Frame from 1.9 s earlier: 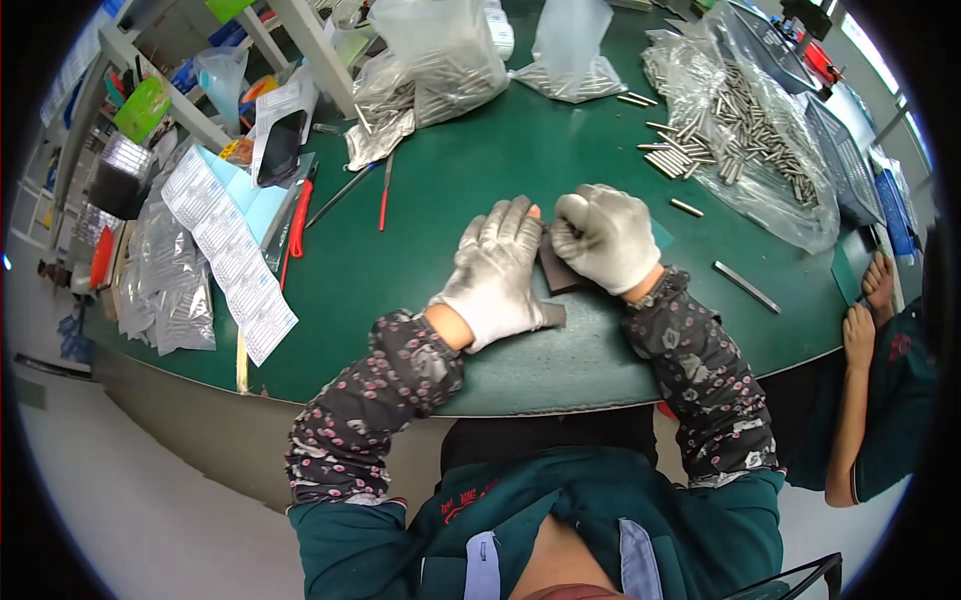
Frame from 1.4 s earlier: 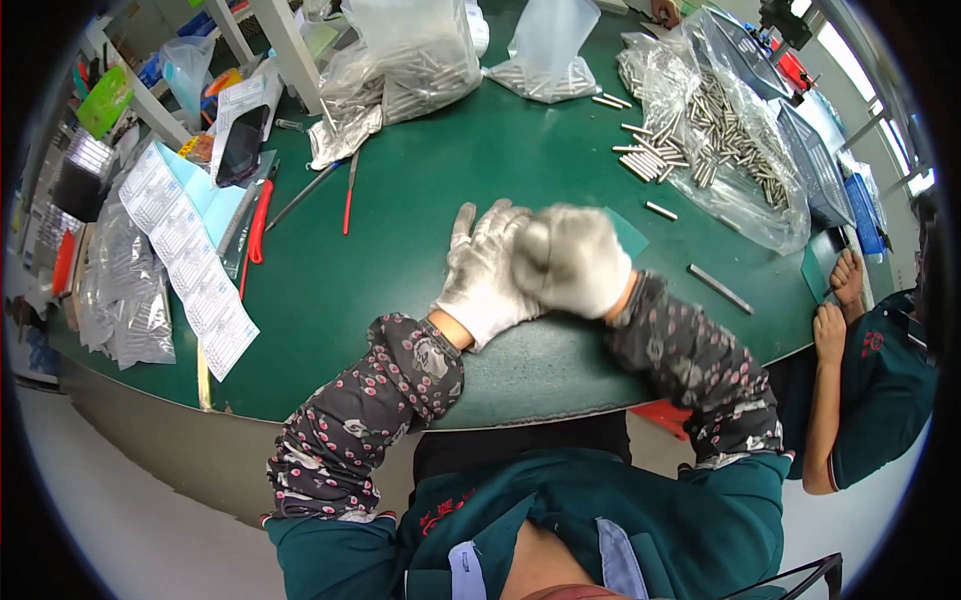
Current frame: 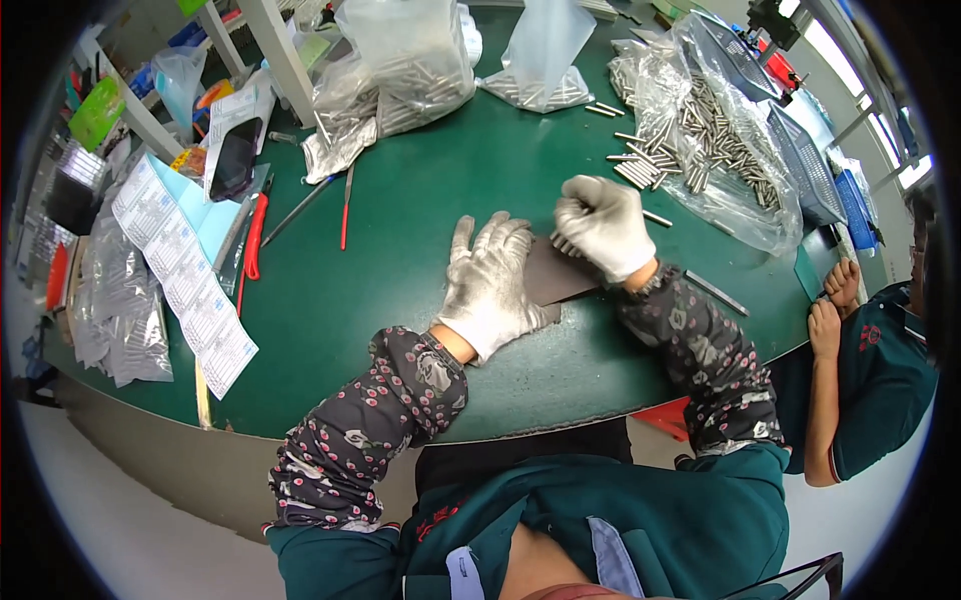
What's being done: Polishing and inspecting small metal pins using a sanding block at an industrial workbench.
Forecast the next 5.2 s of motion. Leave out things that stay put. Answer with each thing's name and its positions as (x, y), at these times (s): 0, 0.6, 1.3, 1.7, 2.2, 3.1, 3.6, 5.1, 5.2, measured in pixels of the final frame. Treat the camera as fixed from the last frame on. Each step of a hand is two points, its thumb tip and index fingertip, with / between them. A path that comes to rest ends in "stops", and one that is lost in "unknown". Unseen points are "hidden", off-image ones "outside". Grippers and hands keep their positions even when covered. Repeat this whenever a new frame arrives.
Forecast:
bundle of small metal pins: (565, 244) (631, 235) (633, 229) (630, 227) (635, 228) hidden hidden (597, 256) (623, 244)
brown sanding block: (557, 273) (540, 264) (529, 262) (532, 263) (535, 263) (552, 270) (556, 267) hidden (598, 300)
left hand: (556, 309)/(525, 230) (529, 306)/(512, 230) (523, 303)/(501, 229) (525, 305)/(503, 230) (526, 304)/(506, 230) (550, 312)/(518, 229) (548, 311)/(520, 231) (640, 184)/(627, 189) (611, 157)/(602, 167)
right hand: (569, 200)/(568, 202) (643, 203)/(638, 209) (644, 197)/(640, 208) (645, 201)/(639, 209) (644, 201)/(642, 206) (547, 205)/(561, 208) (555, 205)/(567, 210) (629, 198)/(611, 194) (638, 198)/(638, 211)

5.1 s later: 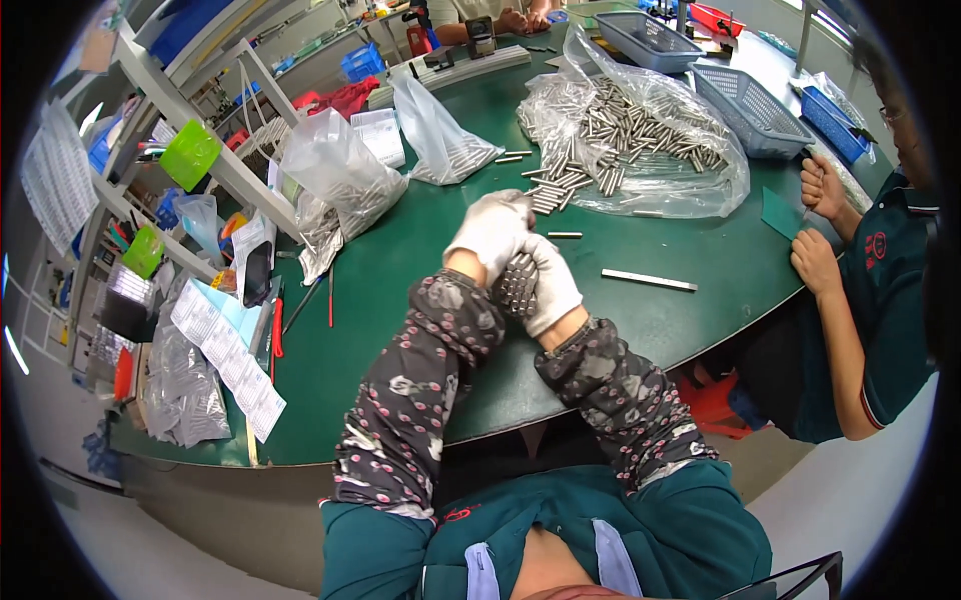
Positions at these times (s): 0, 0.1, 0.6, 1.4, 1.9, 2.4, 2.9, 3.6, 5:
bundle of small metal pins: (518, 283) (527, 267) (524, 267) (431, 296) (423, 303) (409, 286) (394, 266) (389, 67) hidden
left hand: (533, 211)/(530, 219) (501, 200)/(504, 209) (503, 261)/(511, 249) (459, 325)/(439, 271) (448, 323)/(422, 274) (471, 321)/(461, 286) (430, 293)/(413, 254) (420, 82)/(419, 84) (396, 97)/(404, 77)
right hand: (532, 225)/(512, 229) (531, 224)/(527, 236) (520, 228)/(513, 237) (466, 279)/(470, 256) (452, 307)/(445, 296) (419, 332)/(423, 308) (454, 236)/(453, 207) (446, 102)/(440, 101) (478, 98)/(470, 93)

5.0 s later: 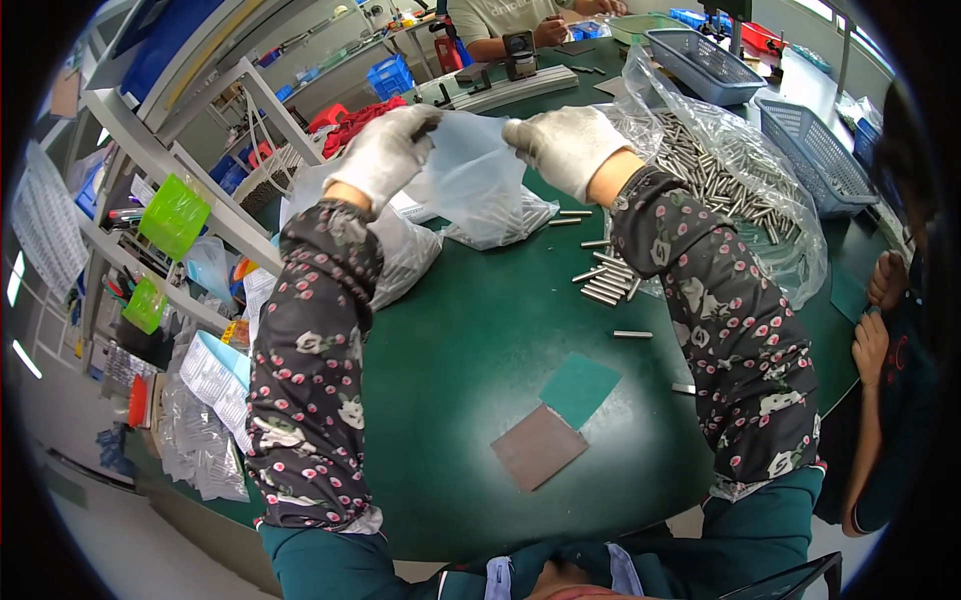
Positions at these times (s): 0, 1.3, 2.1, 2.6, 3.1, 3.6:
brown sanding block: (539, 447) (539, 447) (539, 447) (497, 402) (414, 353) (404, 358)
green sandpaper square: (578, 388) (578, 388) (578, 388) (578, 388) (566, 379) (513, 348)
small translucent plastic bag of pins: (480, 183) (470, 205) stops
left hand: (422, 139)/(432, 113) (433, 398)/(430, 385) (462, 425)/(450, 399) (499, 417)/(455, 348) (440, 360)/(394, 321) (422, 355)/(382, 322)
right hand: (528, 146)/(517, 138) (689, 552)/(694, 550) (723, 359)/(720, 355) (613, 381)/(610, 367) (583, 390)/(615, 356) (546, 325)/(526, 319)

